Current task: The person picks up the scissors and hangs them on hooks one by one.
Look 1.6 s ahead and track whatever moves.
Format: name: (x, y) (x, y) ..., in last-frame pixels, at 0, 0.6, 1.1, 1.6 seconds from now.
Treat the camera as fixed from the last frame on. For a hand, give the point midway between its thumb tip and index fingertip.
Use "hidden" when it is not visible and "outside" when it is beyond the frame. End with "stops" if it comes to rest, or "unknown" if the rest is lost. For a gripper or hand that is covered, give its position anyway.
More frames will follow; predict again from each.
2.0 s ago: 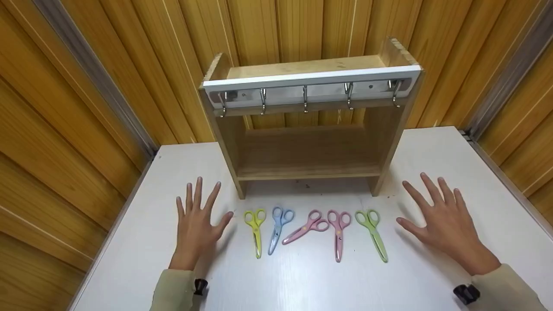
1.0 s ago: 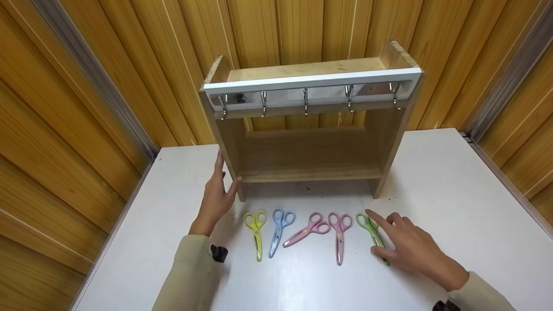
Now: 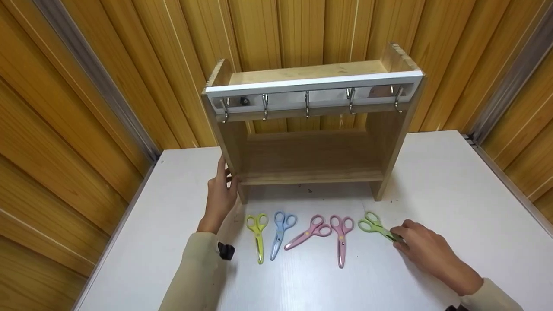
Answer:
right hand: (398, 245) (400, 244) (402, 243) (405, 231)

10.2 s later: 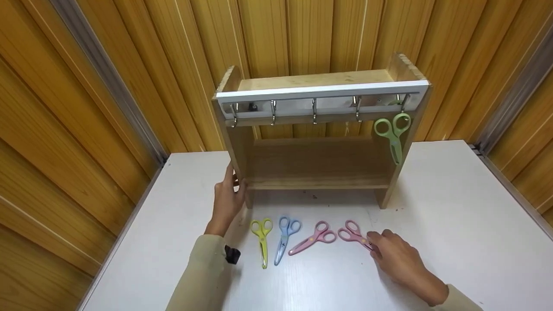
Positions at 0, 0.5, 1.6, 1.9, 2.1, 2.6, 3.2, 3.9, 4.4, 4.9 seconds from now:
pink scissors: (359, 238) (359, 237) (360, 238) (362, 236) (364, 226) (361, 197) (359, 156) (352, 142) stops
right hand: (375, 252) (379, 253) (380, 254) (382, 250) (384, 239) (382, 208) (371, 173) (357, 161) stops

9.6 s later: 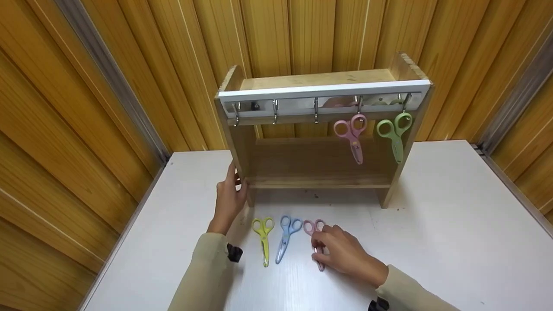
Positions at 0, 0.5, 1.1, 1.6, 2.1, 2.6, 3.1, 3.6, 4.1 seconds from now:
pink scissors: (317, 242) (314, 241) (314, 241) (314, 240) (316, 237) (316, 223) (314, 196) (313, 175) (314, 154)
right hand: (320, 256) (334, 250) (337, 249) (337, 246) (339, 245) (341, 231) (340, 204) (337, 186) (335, 170)

